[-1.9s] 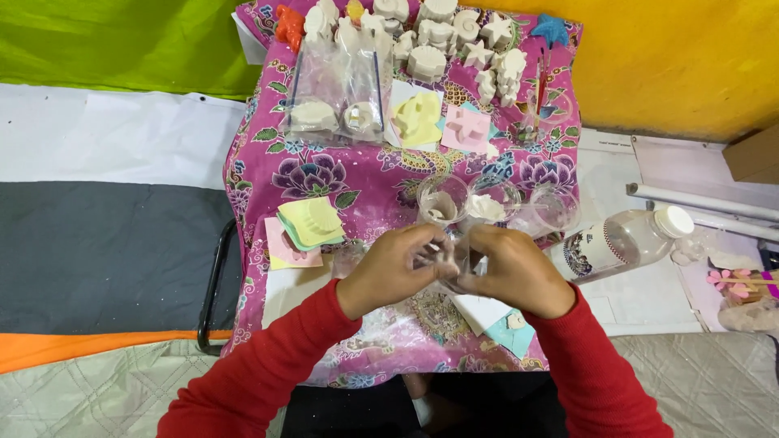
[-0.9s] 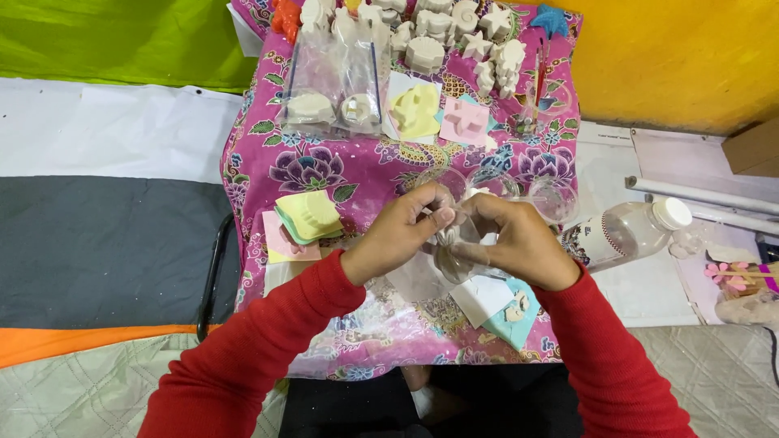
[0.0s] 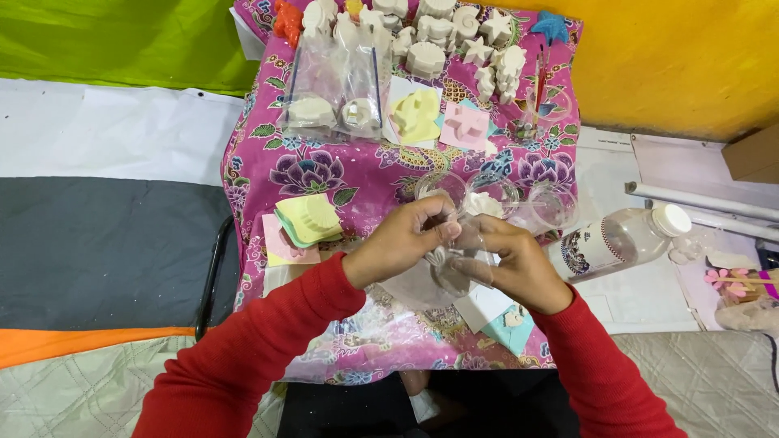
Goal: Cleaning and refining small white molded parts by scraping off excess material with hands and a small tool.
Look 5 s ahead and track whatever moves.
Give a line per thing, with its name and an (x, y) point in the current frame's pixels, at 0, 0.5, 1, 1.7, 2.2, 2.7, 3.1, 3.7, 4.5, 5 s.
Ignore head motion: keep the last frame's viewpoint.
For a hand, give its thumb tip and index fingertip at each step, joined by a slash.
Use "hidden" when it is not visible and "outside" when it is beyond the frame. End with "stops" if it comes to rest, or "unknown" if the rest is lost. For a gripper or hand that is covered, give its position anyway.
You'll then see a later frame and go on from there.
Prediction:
clear plastic bag: (431, 268) (440, 253) (441, 245) (468, 226) (466, 207) (470, 234) (471, 249) (472, 246) (477, 231) (438, 216)
white molded figure: (448, 270) (444, 254) (434, 269) (440, 263) (438, 246) (433, 264) (431, 262) (430, 261) (448, 272) (431, 260)
left hand: (454, 222)/(454, 228) (435, 196)/(436, 204) (425, 207)/(428, 212) (415, 253)/(420, 247) (414, 241)/(417, 246) (417, 245)/(416, 250) (419, 252)/(420, 253) (404, 239)/(412, 241) (431, 252)/(429, 241) (403, 230)/(401, 230)
right hand: (453, 268)/(449, 252) (491, 244)/(482, 197) (467, 243)/(470, 258) (529, 212)/(519, 213) (434, 273)/(456, 240) (459, 266)/(450, 262) (448, 274)/(454, 267) (441, 269)/(446, 255) (489, 249)/(480, 248) (430, 281)/(447, 249)

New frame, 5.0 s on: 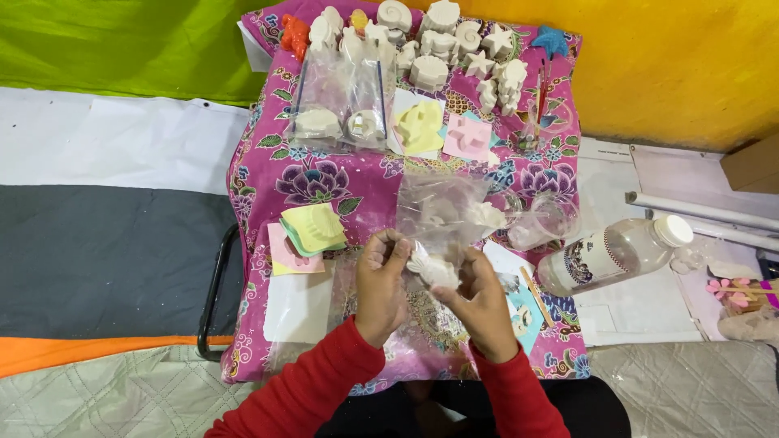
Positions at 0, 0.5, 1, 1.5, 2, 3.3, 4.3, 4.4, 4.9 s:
clear plastic bag: (439, 224) (456, 220) (465, 234) (452, 270) (440, 258) (419, 213) (406, 188) (396, 188) (383, 190)
white molded figure: (433, 268) (441, 271) (439, 278) (410, 272) (393, 254) (375, 230) (375, 206) (370, 205) (364, 210)
left hand: (405, 238)/(403, 237) (406, 235)/(413, 237) (421, 245)/(425, 257) (402, 266)/(405, 248) (388, 242)/(380, 219) (366, 216)/(370, 204) (364, 204)/(371, 187) (360, 203)/(367, 186) (350, 201)/(358, 190)
right hand: (432, 289)/(448, 257) (442, 286)/(453, 260) (459, 272)/(471, 284) (512, 279)/(507, 268) (550, 242)/(552, 225) (526, 189)/(531, 145) (559, 166)/(568, 140) (546, 182)/(551, 157) (529, 209)/(525, 200)

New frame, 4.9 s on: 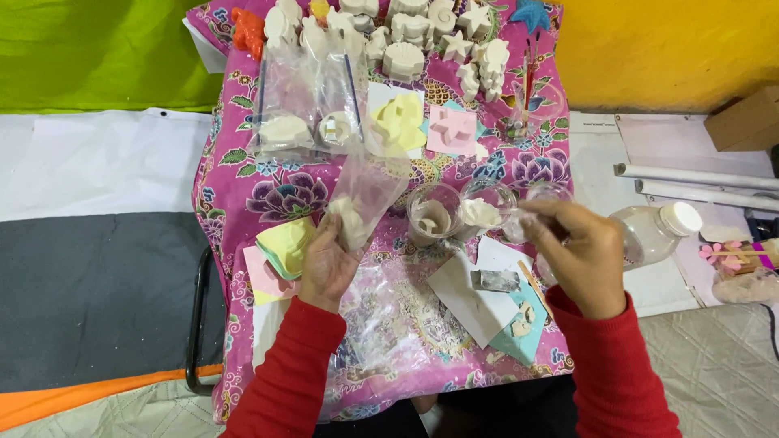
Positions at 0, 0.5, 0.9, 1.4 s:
clear plastic bag: (365, 198) (382, 206) (376, 199) (380, 198)
left hand: (330, 215)/(338, 201) (347, 225)/(352, 206) stops
right hand: (527, 218)/(522, 208) (473, 325)/(460, 310) (593, 84)/(591, 78) (532, 108)/(530, 118)

